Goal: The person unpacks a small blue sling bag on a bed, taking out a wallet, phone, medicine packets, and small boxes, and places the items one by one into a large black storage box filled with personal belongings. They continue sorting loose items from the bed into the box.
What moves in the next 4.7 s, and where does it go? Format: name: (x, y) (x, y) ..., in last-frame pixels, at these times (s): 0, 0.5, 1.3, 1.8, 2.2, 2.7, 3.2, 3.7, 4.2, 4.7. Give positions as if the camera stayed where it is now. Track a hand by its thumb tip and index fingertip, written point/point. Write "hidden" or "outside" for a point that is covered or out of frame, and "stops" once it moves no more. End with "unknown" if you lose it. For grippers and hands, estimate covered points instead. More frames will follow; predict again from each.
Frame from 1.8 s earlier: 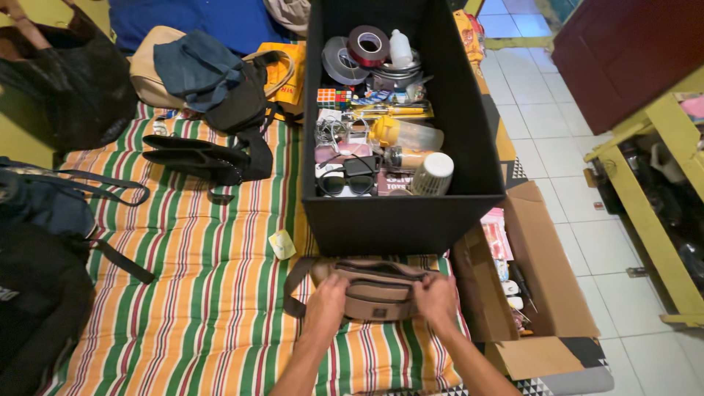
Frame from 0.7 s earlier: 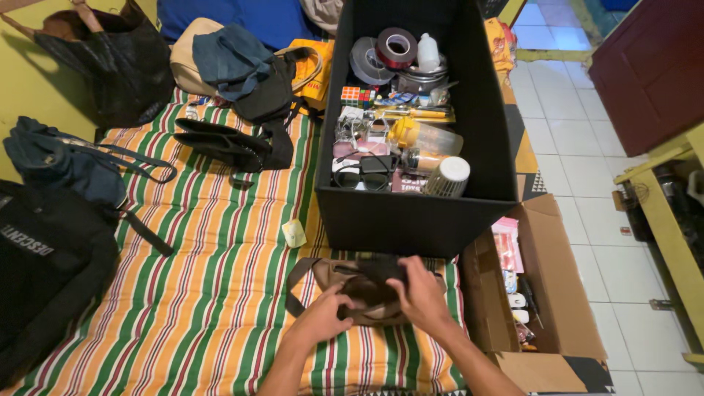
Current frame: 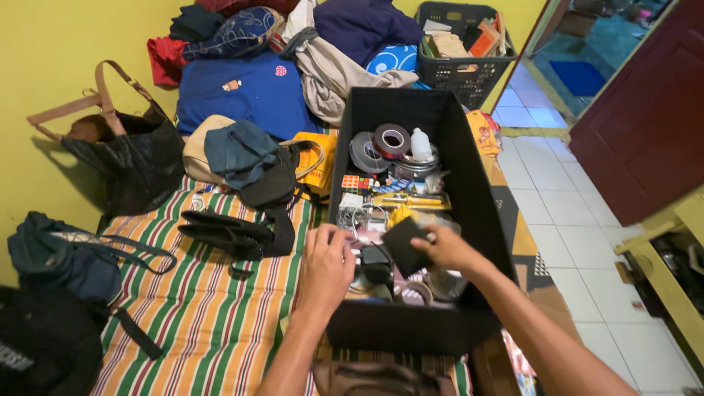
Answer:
brown waist bag: (383, 381) (383, 381) (375, 393) (372, 394) (365, 395) (361, 393) outside outside (348, 383) (222, 311)
black wallet: (407, 246) (357, 258) (364, 255) stops
left hand: (347, 248)/(349, 237) (335, 257)/(339, 244) outside/(410, 380) (422, 392)/(412, 394) (409, 393)/(406, 393) (317, 385)/(314, 391) outside/(411, 395) outside (337, 355)/(333, 342) (137, 326)/(126, 321)
right hand: (411, 239)/(414, 230) (359, 249)/(355, 239) (447, 387)/(434, 375) outside outside outside outside/(416, 395) outside/(415, 380) (359, 379)/(361, 367) (227, 283)/(222, 274)

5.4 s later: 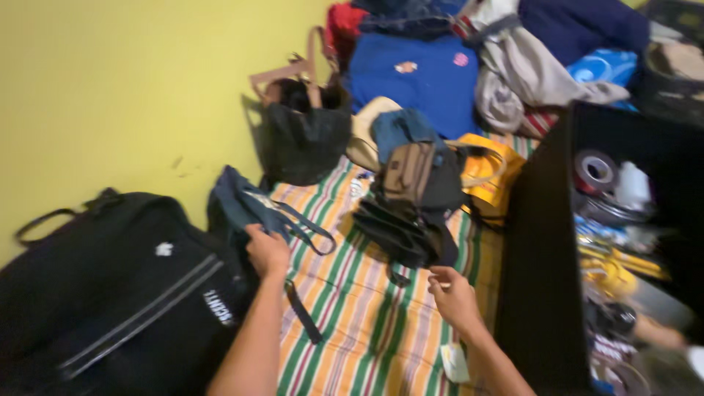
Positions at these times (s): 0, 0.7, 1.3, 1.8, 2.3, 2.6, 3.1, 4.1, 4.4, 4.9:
blue sling bag with cream base: (248, 215) (373, 302) outside outside outside outside outside outside outside outside
small yellow-white packet: (454, 362) (434, 368) outside outside outside hidden hidden hidden hidden hidden
left hand: (273, 228)/(259, 224) (435, 331)/(425, 327) outside outside outside outside outside outside outside outside
right hand: (431, 280)/(432, 272) (431, 368)/(436, 353) outside outside outside outside outside outside outside outside

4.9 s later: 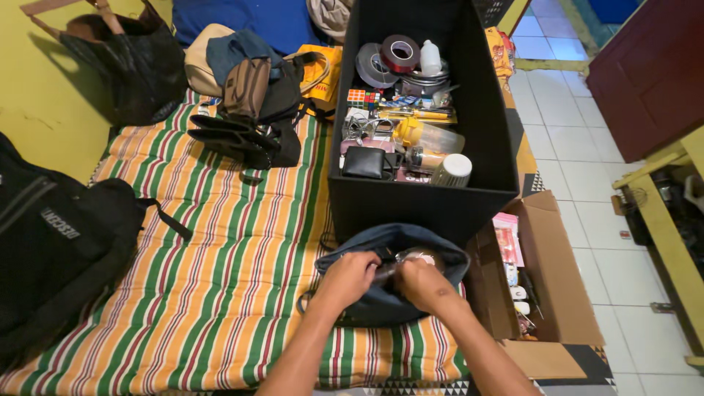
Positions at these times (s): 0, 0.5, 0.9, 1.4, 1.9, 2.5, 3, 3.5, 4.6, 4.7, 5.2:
dark brown wallet: hidden (378, 290) (352, 244) (314, 239) (304, 247) (314, 243) (299, 264) hidden (297, 279) stops
small orange and white box: hidden hidden hidden hidden hidden (381, 286) (376, 307) (324, 247) (307, 201) stops
round tan jar: (420, 262) (420, 262) (412, 266) (396, 280) (396, 288) (396, 297) (354, 288) (312, 278) (312, 225) stops
roll of beige tape: hidden hidden hidden hidden hidden hidden hidden hidden (402, 283) (399, 273) (303, 233)
round pinkish clear container: hidden hidden hidden hidden hidden hidden hidden hidden (402, 270) (402, 268) (321, 235)
left hand: (371, 269)/(375, 261) (368, 316)/(364, 288) (352, 267)/(335, 251) (321, 244)/(315, 242) (320, 253)/(310, 249) (328, 244)/(315, 244) (306, 264)/(290, 255) (295, 251)/(304, 242) (372, 288)/(375, 276) (372, 296)/(376, 278) (361, 305)/(351, 281)
right hand: (399, 282)/(401, 282) (390, 300)/(377, 271) (423, 261)/(423, 253) (405, 279)/(403, 264) (384, 286)/(362, 250) (390, 294)/(391, 277) (387, 319)/(391, 299) (322, 264)/(326, 249) (416, 287)/(404, 273) (411, 286)/(405, 269) (325, 241)/(325, 240)

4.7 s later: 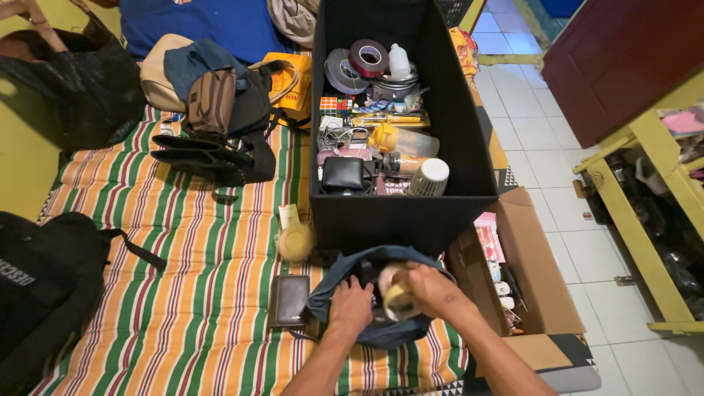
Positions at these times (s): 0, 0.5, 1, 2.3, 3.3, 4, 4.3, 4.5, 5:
roll of beige tape: (396, 297) (291, 263) (265, 279) stops
round pinkish clear container: (394, 280) (306, 254) (320, 270) stops
slim black tube: hidden (336, 313) (253, 282) (245, 278) stops
small green and white pack: hidden (370, 312) (272, 291) (266, 293) hidden hidden hidden hidden hidden
green and blue blister strips: hidden hidden (386, 303) (379, 322) (294, 304) (207, 354) stops
phone in green case: hidden hidden hidden hidden hidden (363, 337) (290, 327) (247, 318) (240, 339)
long orange and white packet: hidden hidden hidden hidden hidden hidden (349, 291) (304, 283) (308, 290)
left hand: (363, 307)/(366, 288) (355, 322)/(342, 298) (260, 286)/(243, 288) (377, 336)/(364, 299) (288, 299)/(288, 298) (361, 293)/(357, 286) (354, 296)/(350, 284) (313, 283)/(308, 279) (342, 312)/(332, 289)
right hand: (403, 296)/(396, 279) (311, 258)/(310, 256) (364, 251)/(364, 257) (397, 327)/(394, 303) (396, 315)/(389, 307) (390, 316)/(387, 299) (336, 265)/(337, 257) (326, 273)/(325, 275) (370, 312)/(380, 279)

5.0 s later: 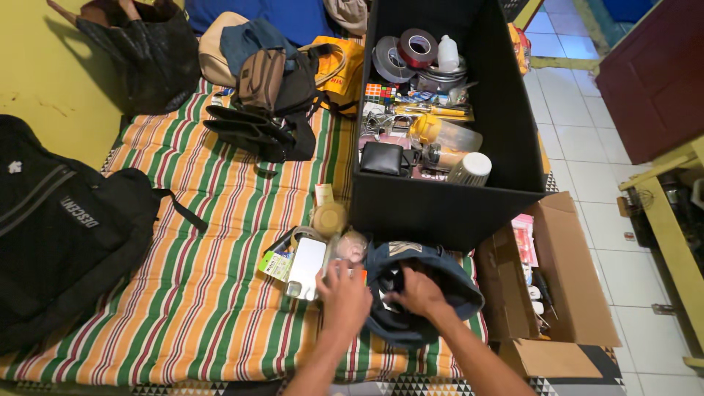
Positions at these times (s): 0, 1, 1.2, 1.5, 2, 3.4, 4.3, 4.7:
blue sling bag with cream base: (420, 293) (422, 293) (423, 294) (419, 294) (417, 292) (376, 260) (372, 245) (365, 244)
long orange and white packet: (336, 264) (325, 276) (325, 276) (325, 276) (325, 276) hidden hidden hidden
small black gadget: hidden (338, 216) (316, 190) stops
left hand: (364, 290)/(357, 267) (368, 291)/(370, 279) (383, 316)/(379, 305) (361, 296)/(361, 284) (368, 297)/(367, 296) (348, 242)/(361, 230) (303, 230)/(339, 217) (287, 225)/(336, 207)
right hand: (390, 295)/(402, 266) (388, 284)/(397, 275) (388, 302)/(396, 272) (380, 291)/(392, 268) (406, 248)/(411, 241) (414, 277)/(394, 285) (442, 198)/(421, 212) (442, 196)/(415, 217)

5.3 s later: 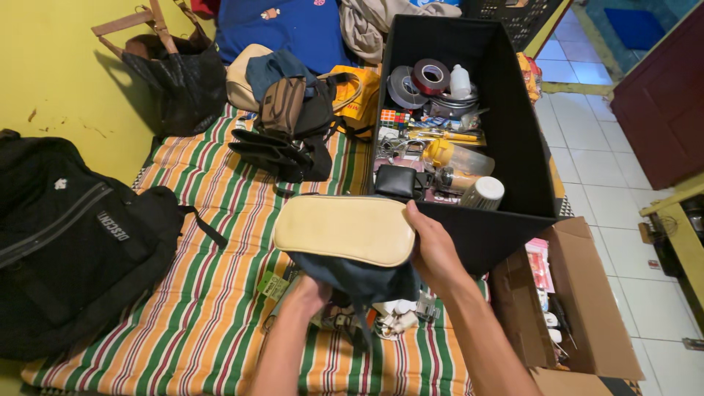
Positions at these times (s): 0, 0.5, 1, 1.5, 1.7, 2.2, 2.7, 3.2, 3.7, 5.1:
blue sling bag with cream base: (350, 251) (317, 227) (326, 219) (300, 227) (290, 213) (291, 216) (320, 218) (292, 234) (258, 249) (247, 246)
left hand: (329, 240)/(351, 243) (247, 224)/(291, 192) (322, 225)/(321, 202) (326, 217)/(316, 199) (316, 213)/(324, 208) (305, 220)/(297, 197) (335, 223)/(335, 201) (277, 261)/(274, 251) (247, 222)/(249, 213) (240, 260)/(228, 227)
right hand: (412, 205)/(386, 212) (351, 256)/(358, 211) (357, 164)/(350, 158) (291, 178)/(273, 185) (302, 147)/(285, 153) (289, 151)/(278, 154) (330, 155)/(319, 155) (339, 175)/(330, 165) (297, 209)/(302, 192) (252, 223)/(249, 212)

